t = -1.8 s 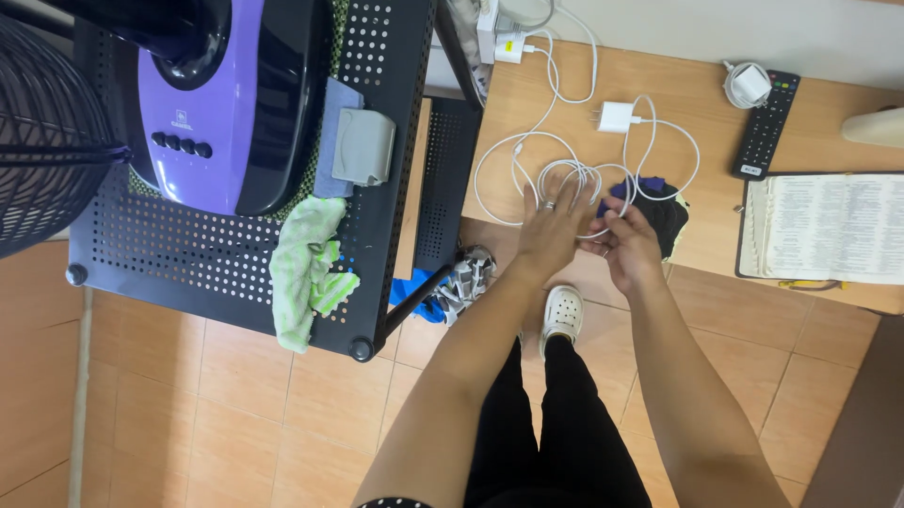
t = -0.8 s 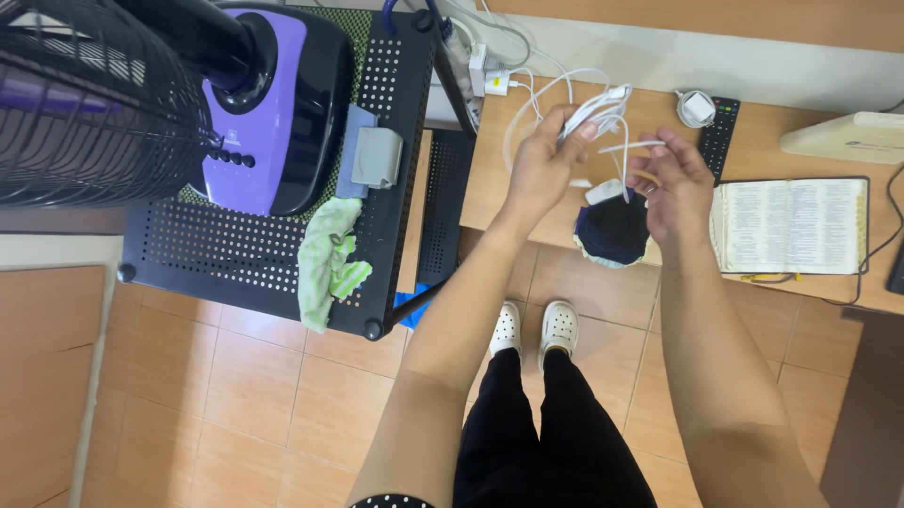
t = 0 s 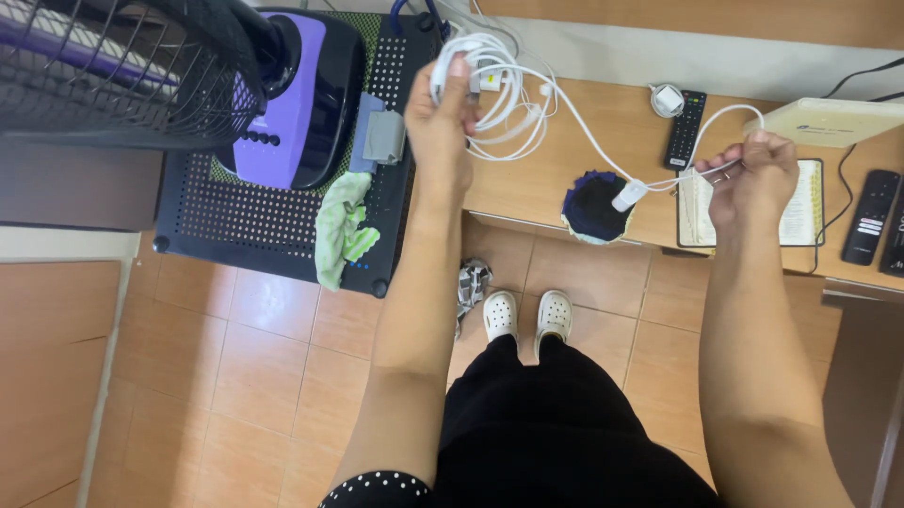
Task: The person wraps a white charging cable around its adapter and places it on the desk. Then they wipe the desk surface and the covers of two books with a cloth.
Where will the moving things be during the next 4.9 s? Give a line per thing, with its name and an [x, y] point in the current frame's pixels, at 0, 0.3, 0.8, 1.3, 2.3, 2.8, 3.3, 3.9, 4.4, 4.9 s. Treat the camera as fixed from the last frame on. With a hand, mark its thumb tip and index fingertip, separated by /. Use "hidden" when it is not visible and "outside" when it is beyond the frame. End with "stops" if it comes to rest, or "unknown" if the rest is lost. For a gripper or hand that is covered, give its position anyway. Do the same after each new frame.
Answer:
white charger adapter with cable: [630, 195] [671, 197] [680, 150] [678, 198] [636, 257] [645, 282] [635, 251] [643, 282] [635, 269] [670, 300]
loosely coiled white cable: [483, 82] [487, 76] [535, 118] [559, 160] stops
left hand: [459, 63]/[466, 64] [456, 53]/[462, 59] [541, 95]/[543, 95] [652, 186]/[649, 116] [611, 245]/[637, 204] [610, 220]/[622, 212] [599, 260]/[605, 248] [607, 221]/[617, 225] [593, 250]/[616, 228] [628, 220]/[635, 213]
right hand: [759, 130]/[758, 136] [709, 142]/[716, 117] [816, 113]/[851, 81] [828, 120]/[839, 83] [648, 213]/[632, 208] [700, 219]/[644, 217] [650, 201]/[636, 185] [654, 239]/[610, 197] [622, 229]/[611, 215] [661, 261]/[613, 242]

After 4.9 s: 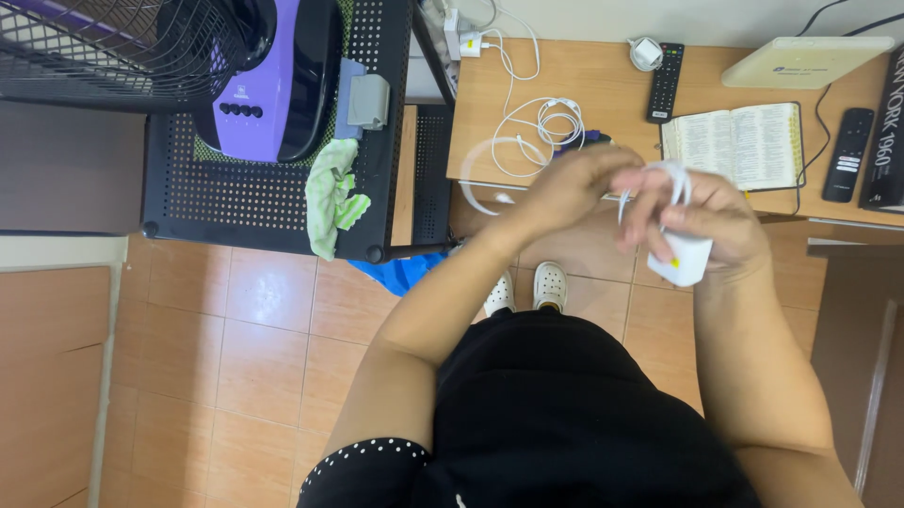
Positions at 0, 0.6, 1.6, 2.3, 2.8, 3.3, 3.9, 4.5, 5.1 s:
white charger adapter with cable: [679, 251] [651, 256] [641, 260] [595, 226] [624, 248] [635, 242] [606, 226] [575, 233] [556, 212]
left hand: [632, 177]/[638, 170] [619, 204]/[609, 194] [564, 146]/[582, 137] [562, 209]/[576, 185] [567, 162]/[559, 174] [577, 211]/[588, 185] [561, 188]/[563, 181] [538, 190]/[533, 186] [517, 171]/[532, 178]
right hand: [672, 210]/[622, 197] [637, 189]/[600, 213] [608, 203]/[582, 228] [582, 185]/[580, 181] [579, 217]/[567, 234] [611, 205]/[594, 219] [573, 191]/[568, 187] [561, 195]/[559, 190] [571, 195]/[547, 196]

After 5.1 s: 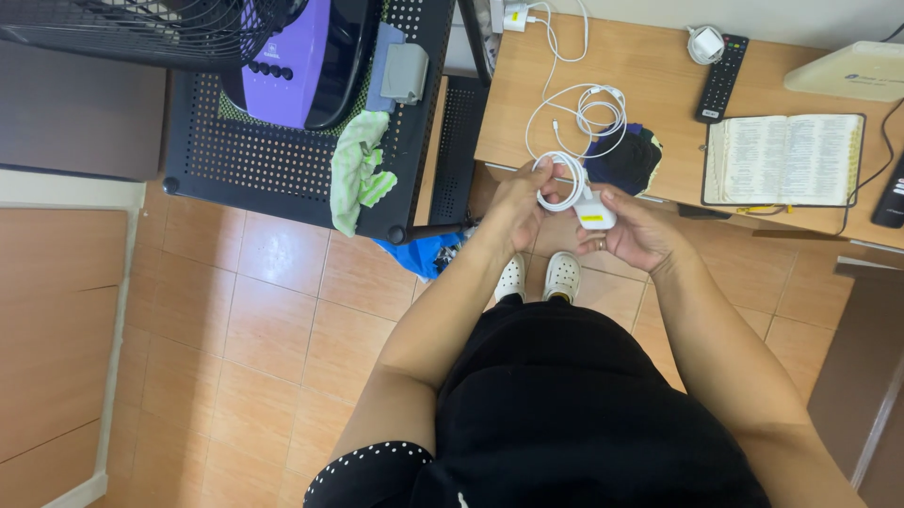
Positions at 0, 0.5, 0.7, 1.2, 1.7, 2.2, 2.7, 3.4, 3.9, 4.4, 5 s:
white charger adapter with cable: [588, 207] [587, 197] [582, 200] [588, 211] [573, 197] [575, 188] [571, 183] [572, 192] [559, 198] [562, 183] [571, 180]
left hand: [551, 160]/[566, 168] [561, 169]/[566, 187] [558, 160]/[563, 184] [549, 166]/[544, 165] [554, 187]/[558, 177] [554, 201]/[559, 153] [545, 189]/[558, 149] [564, 183]/[563, 159] [536, 177]/[540, 162] [543, 174]/[552, 168] [550, 180]/[555, 160]
right hand: [607, 191]/[580, 189] [608, 175]/[601, 178] [609, 176]/[585, 188] [604, 189]/[581, 203] [586, 180]/[578, 195] [597, 168]/[591, 186] [597, 170]/[582, 183] [592, 184]/[575, 186] [582, 193]/[571, 180] [587, 184]/[584, 164] [590, 183]/[589, 161]

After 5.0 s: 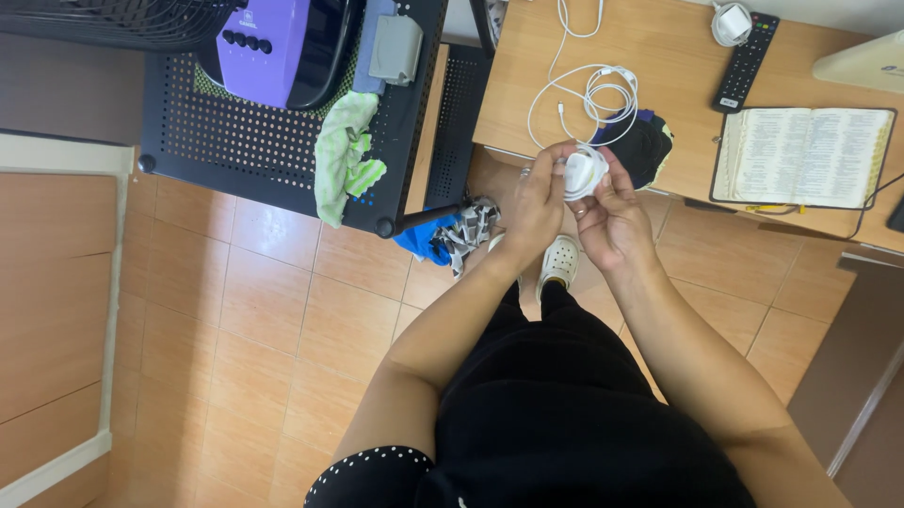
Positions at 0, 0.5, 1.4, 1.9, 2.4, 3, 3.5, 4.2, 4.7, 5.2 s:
white charger adapter with cable: [582, 172] [610, 156] [615, 191] [661, 172] [607, 185] [677, 116] [678, 117] [620, 154] [643, 132] [661, 114]
left hand: [559, 172]/[566, 150] [615, 159]/[601, 133] [597, 178]/[593, 153] [534, 222]/[532, 173] [603, 137]/[619, 99] [616, 183]/[618, 143] [598, 188]/[604, 183] [611, 81]/[622, 73] [607, 119]/[626, 103] [615, 156]/[625, 117]
right hand: [602, 176]/[602, 152] [645, 150]/[629, 144] [634, 185]/[636, 163] [672, 165]/[673, 143] [617, 178]/[609, 155] [657, 132]/[703, 93] [666, 120]/[698, 84] [632, 159]/[632, 121] [644, 154]/[674, 103] [654, 145]/[689, 89]

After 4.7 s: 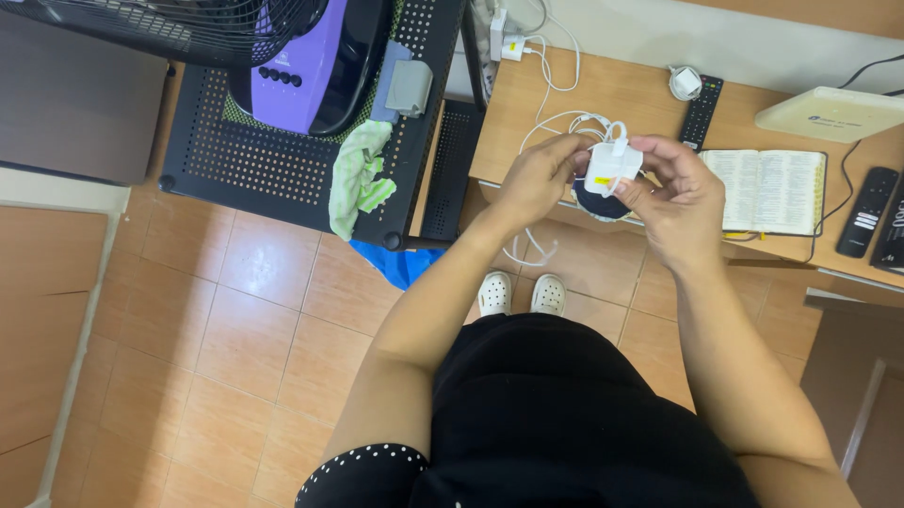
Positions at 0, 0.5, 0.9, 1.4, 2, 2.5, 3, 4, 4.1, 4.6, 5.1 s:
white charger adapter with cable: [612, 168] [625, 153] [633, 147] [631, 152] [620, 160] [623, 157] [651, 149] [657, 150] [644, 155] [662, 158] [644, 156]
left hand: [582, 158]/[597, 146] [590, 188]/[597, 157] [573, 213]/[599, 188] [564, 198]/[587, 168] [559, 138]/[569, 160] [581, 143]/[584, 143] [560, 176]/[536, 183] [590, 163]/[593, 130] [590, 164]/[600, 142] [608, 186]/[614, 162] [603, 211]/[617, 192]
right hand: [613, 184]/[634, 144] [621, 175]/[644, 131] [627, 170]/[648, 138] [628, 173]/[637, 145] [629, 181]/[631, 155] [629, 181]/[620, 159] [649, 178]/[647, 165] [659, 172]/[652, 157] [651, 177]/[649, 154] [657, 161]/[680, 137] [664, 153]/[660, 145]

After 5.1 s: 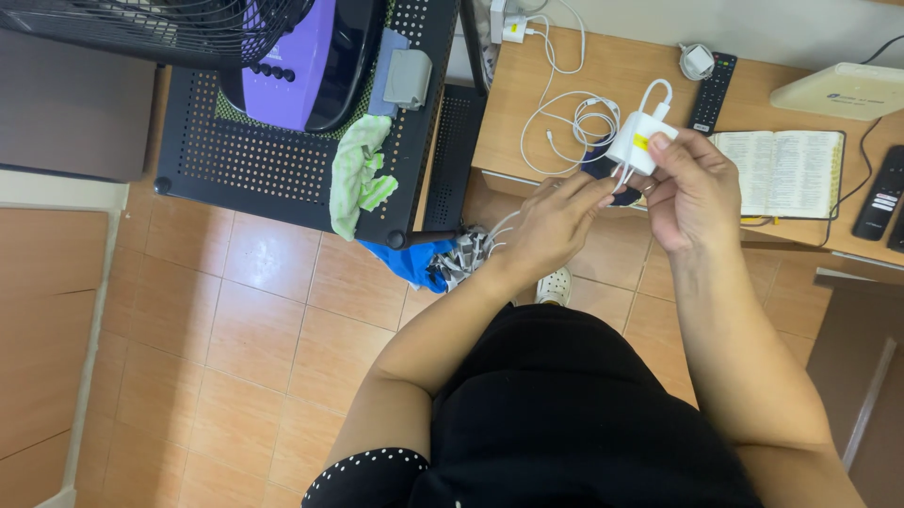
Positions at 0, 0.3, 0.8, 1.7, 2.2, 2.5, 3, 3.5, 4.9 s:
white charger adapter with cable: [641, 143] [620, 162] [602, 181] [614, 160] [611, 167] [610, 165] [608, 162] [594, 191] [604, 181]
left hand: [600, 201]/[613, 181] [588, 186]/[590, 175] [593, 135]/[576, 129] [587, 198]/[586, 188] [579, 206]/[580, 192] [573, 205]/[575, 190] [573, 204]/[575, 190] [572, 202]/[581, 191] [589, 153]/[588, 146]
right hand: [662, 139]/[658, 131] [646, 153]/[639, 137] [597, 188]/[608, 157] [638, 157]/[632, 160] [626, 166]/[632, 150] [624, 169]/[635, 150] [626, 165]/[628, 155] [618, 189]/[612, 167] [609, 185]/[619, 160]

